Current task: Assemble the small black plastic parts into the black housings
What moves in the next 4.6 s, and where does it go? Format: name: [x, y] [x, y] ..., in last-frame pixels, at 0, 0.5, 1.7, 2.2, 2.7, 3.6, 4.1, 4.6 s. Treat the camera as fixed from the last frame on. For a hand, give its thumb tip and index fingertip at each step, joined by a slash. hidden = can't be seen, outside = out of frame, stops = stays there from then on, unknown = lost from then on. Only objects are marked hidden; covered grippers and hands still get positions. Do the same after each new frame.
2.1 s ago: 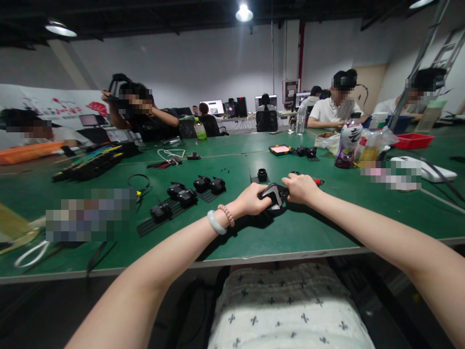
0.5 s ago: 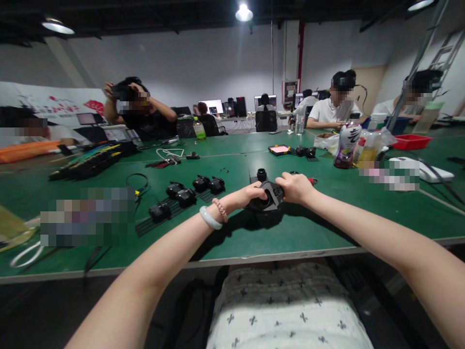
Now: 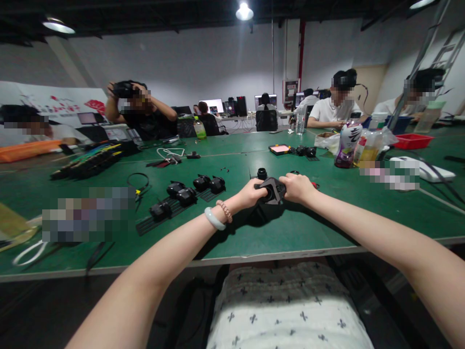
adjustable wrench with red and black handle: [286, 190] [290, 178] hidden [327, 171] [326, 172] [336, 178] stops
black plastic housing with prongs: [264, 195] [262, 185] [252, 186] hidden hidden [233, 181] stops
left hand: [267, 193]/[264, 197] [262, 183]/[259, 189] [256, 188]/[251, 188] [251, 183]/[242, 180] [248, 182]/[238, 173] [264, 182]/[267, 166] [268, 177]/[264, 169] [266, 179]/[263, 174]
right hand: [286, 189]/[283, 186] [293, 179]/[290, 173] unknown

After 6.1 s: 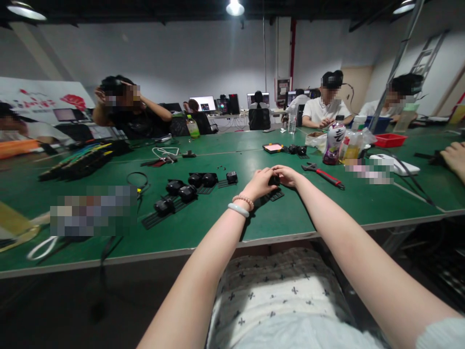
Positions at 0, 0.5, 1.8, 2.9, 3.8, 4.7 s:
small black plastic ring nut: hidden [274, 170] [274, 180] stops
left hand: [277, 187]/[279, 175] [271, 183]/[269, 175] [266, 189]/[263, 182] [272, 185]/[262, 177] [276, 190]/[269, 178] [270, 190]/[271, 179]
right hand: [272, 174]/[271, 170] [269, 172]/[266, 172] [277, 185]/[268, 180] [277, 186]/[266, 181] [279, 185]/[267, 180] [273, 185]/[268, 179]

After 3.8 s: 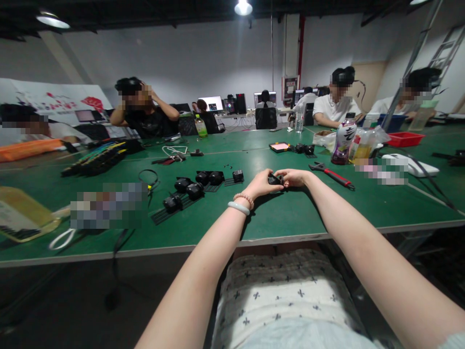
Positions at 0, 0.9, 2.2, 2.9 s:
right hand: [286, 184]/[274, 178] [281, 184]/[276, 177] [273, 183]/[270, 182] [272, 183]/[269, 181]

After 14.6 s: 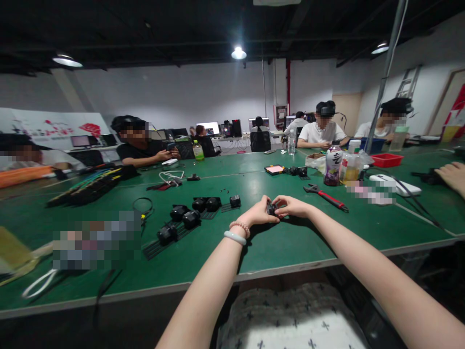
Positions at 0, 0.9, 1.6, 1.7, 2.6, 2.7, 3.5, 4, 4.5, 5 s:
left hand: [279, 221]/[271, 206] [279, 222]/[271, 206] [280, 221]/[271, 206] [280, 221]/[271, 206] [280, 220]/[271, 204] [280, 220]/[272, 204] [277, 215]/[271, 200] [275, 216]/[269, 201] [271, 216]/[265, 201] [276, 218]/[270, 204]

